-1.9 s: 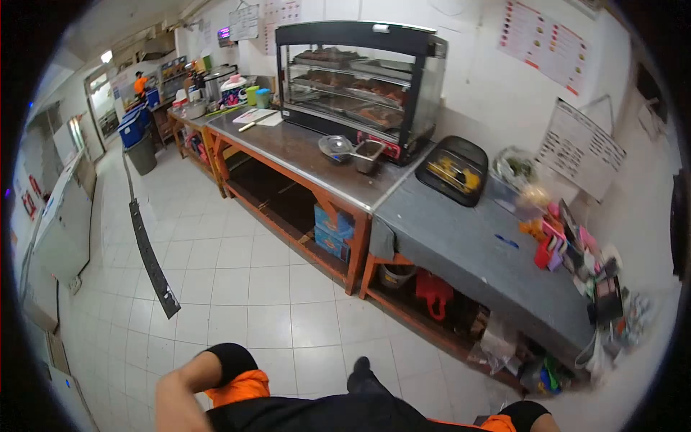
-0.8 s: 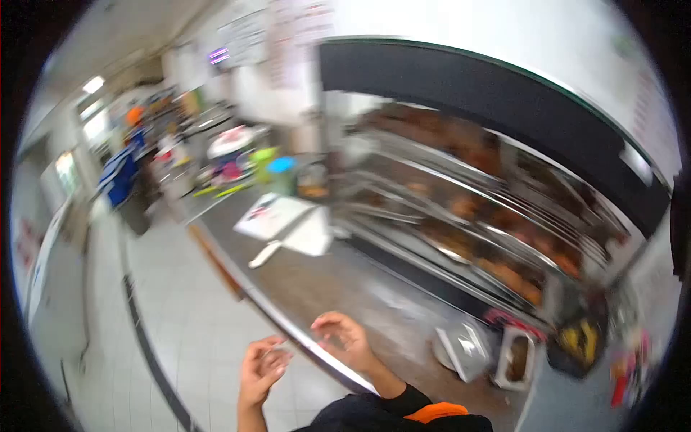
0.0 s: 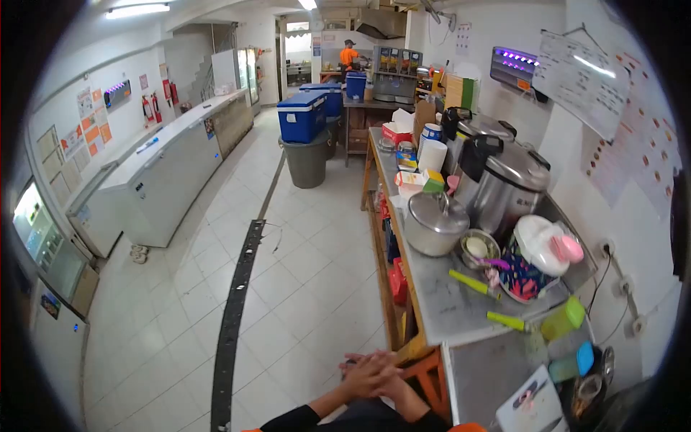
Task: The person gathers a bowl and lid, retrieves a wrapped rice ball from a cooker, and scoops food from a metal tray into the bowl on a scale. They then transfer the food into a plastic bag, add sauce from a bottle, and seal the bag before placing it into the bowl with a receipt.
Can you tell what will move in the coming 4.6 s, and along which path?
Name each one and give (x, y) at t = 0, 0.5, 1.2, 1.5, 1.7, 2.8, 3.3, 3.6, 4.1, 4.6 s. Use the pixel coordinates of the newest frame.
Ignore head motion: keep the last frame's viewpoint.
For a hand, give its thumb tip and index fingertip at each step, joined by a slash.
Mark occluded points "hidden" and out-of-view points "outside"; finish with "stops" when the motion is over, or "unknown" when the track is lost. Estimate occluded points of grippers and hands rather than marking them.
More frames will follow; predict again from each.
blue and white paper bowl: (432, 132) (432, 132) (435, 122) (428, 129) (399, 154) (432, 206) stops
steel rice cooker lid with black handle: (483, 127) (483, 127) (483, 127) (483, 127) (483, 127) (477, 123) (475, 118) (474, 115) (472, 109) (471, 120)
rice ball wrapper, white paper with red print: hidden hidden hidden hidden hidden hidden hidden hidden (442, 132) (434, 151)
brown rice ball: hidden hidden hidden hidden hidden hidden hidden hidden (445, 161) (435, 182)
left hand: (379, 380)/(380, 357) (276, 275)/(270, 276) (346, 155)/(348, 155) (364, 147)/(367, 148) (389, 132)/(401, 131) (452, 112)/(454, 109) unknown
right hand: (379, 350)/(350, 355) (372, 157)/(374, 157) (425, 122)/(425, 121) (413, 118)/(413, 115) (395, 142)/(400, 145) (443, 161)/(450, 159) unknown

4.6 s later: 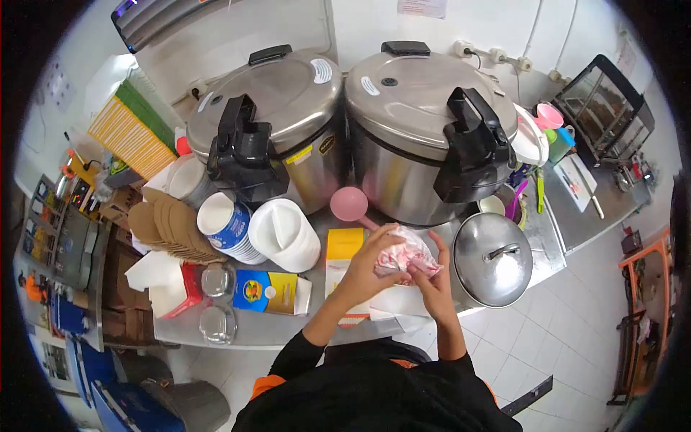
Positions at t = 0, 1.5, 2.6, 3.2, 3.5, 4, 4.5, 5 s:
blue and white paper bowl: (404, 263) (404, 263) (404, 263) (404, 263) (404, 263) (404, 263) (407, 263) (568, 252)
rice ball wrapper, white paper with red print: (405, 255) (415, 258) (396, 299) (287, 322) (257, 312) (263, 266) stops
brown rice ball: (405, 257) hidden (407, 268) (407, 268) (407, 268) (407, 268) (410, 271) (571, 257)
left hand: (405, 274)/(401, 241) (408, 234)/(408, 232) (417, 355)/(419, 345) (271, 313)/(281, 304) (250, 308)/(264, 304) (277, 273)/(259, 261) (268, 279)/(245, 267) (293, 256)/(284, 239)
right hand: (411, 271)/(430, 237) (407, 299)/(444, 271) (398, 294)/(384, 291) (292, 329)/(285, 316) (267, 322)/(263, 317) (401, 297)/(416, 297) (410, 296)/(410, 292) (568, 272)/(568, 265)

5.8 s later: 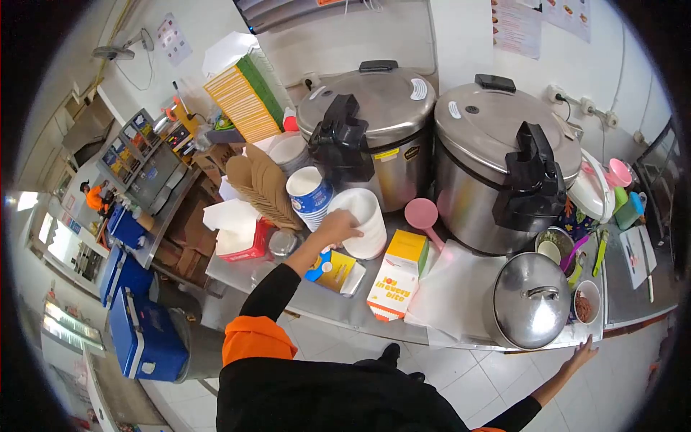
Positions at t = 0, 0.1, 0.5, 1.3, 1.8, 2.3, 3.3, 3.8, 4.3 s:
blue and white paper bowl: (585, 302) (585, 302) (585, 302) (585, 302) (585, 302) (589, 302) (640, 296) (635, 286) (635, 286)
white divided plastic bowl insert: (354, 211) (353, 210) (350, 208) (410, 238) (596, 354) (597, 299) (644, 293) (637, 285) (637, 285)
left hand: (357, 235)/(352, 228) (357, 229)/(352, 230) (359, 228)/(358, 229) (388, 276)/(389, 274) (566, 379)/(570, 376) (586, 318)/(582, 317) (571, 255)/(566, 249) unknown
right hand: (591, 336)/(594, 344) (595, 343)/(604, 348) (361, 260)/(366, 238) (426, 265)/(430, 247) (589, 367)/(596, 355) (596, 303)/(599, 287) (636, 303)/(638, 289) unknown

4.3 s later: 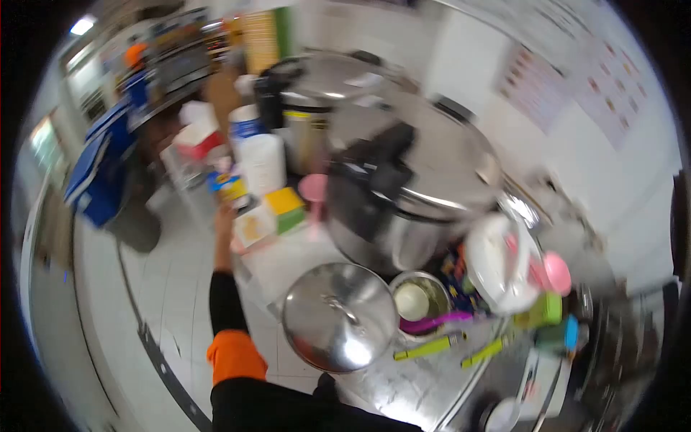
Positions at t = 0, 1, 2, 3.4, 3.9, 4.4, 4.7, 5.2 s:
blue and white paper bowl: (500, 415) outside (597, 423) (569, 427) outside (592, 426) stops
white divided plastic bowl insert: (503, 415) outside (598, 422) (570, 427) outside (594, 425) stops
rectangular steel pan lid: outside outside outside (589, 431) (595, 431) hidden hidden outside
left hand: (232, 208)/(232, 205) (478, 418)/(476, 419) outside outside/(565, 427) outside (591, 430)/(591, 426) (593, 427)/(590, 422) outside
right hand: outside/(494, 425) outside (577, 419)/(584, 410) outside/(598, 429) unknown

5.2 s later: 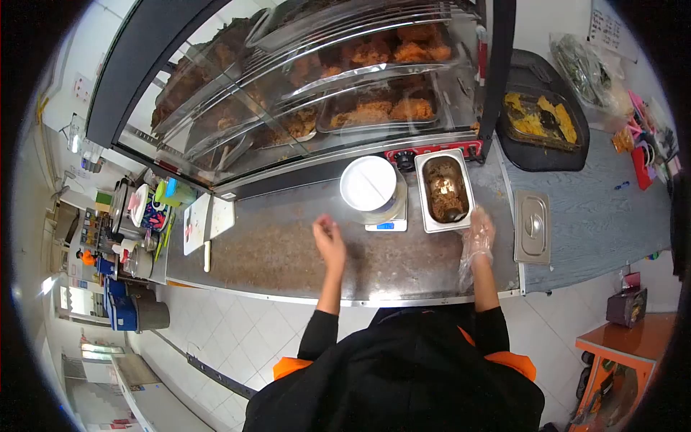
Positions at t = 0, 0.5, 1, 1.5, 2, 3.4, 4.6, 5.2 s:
steel pan of shredded meat: (445, 190) (441, 203) (428, 217) (435, 213) (423, 218) (417, 200) (417, 200) (421, 205)
long black spoon: (462, 216) (462, 216) (423, 239) (414, 248) (388, 248) (327, 218) (359, 197) (375, 216)
left hand: (334, 223)/(326, 217) (401, 246)/(399, 224) (431, 256)/(432, 246) (422, 247)/(425, 239) (403, 241)/(411, 243) (338, 211)/(341, 211) (374, 192)/(380, 195) (390, 209)/(398, 215)
right hand: (474, 210)/(473, 205) (462, 235)/(463, 232) (434, 263)/(447, 251) (436, 259)/(451, 248) (432, 260)/(441, 248) (438, 227)/(450, 212) (421, 211)/(426, 196) (438, 229)/(444, 222)

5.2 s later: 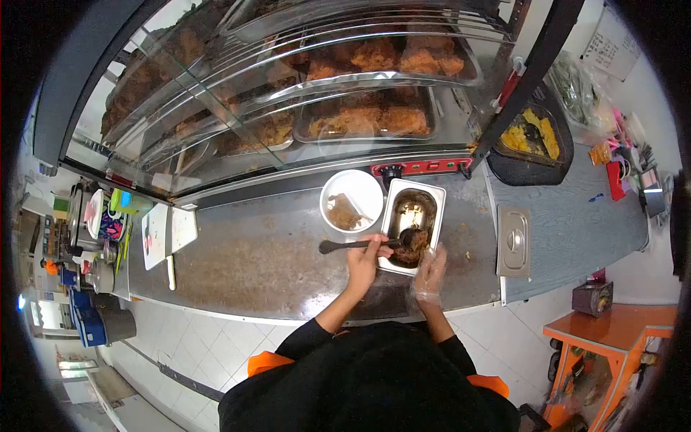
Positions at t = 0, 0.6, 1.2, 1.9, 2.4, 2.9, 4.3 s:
steel pan of shredded meat: (411, 227) (399, 234) (416, 226) (414, 225) (414, 225) (414, 225) (419, 241)
long black spoon: (365, 243) (378, 272) (309, 244) (301, 231) (305, 227) (286, 230) (372, 260)
left hand: (381, 235)/(389, 240) (394, 264)/(397, 264) (308, 238)/(318, 235) (312, 226)/(315, 224) (315, 221)/(318, 221) (292, 220)/(302, 221) (374, 253)/(382, 255)
right hand: (430, 254)/(435, 245) (408, 271)/(415, 262) (436, 248)/(435, 246) (355, 234)/(354, 222) (358, 229)/(359, 218) (362, 229)/(358, 219) (430, 267)/(433, 261)

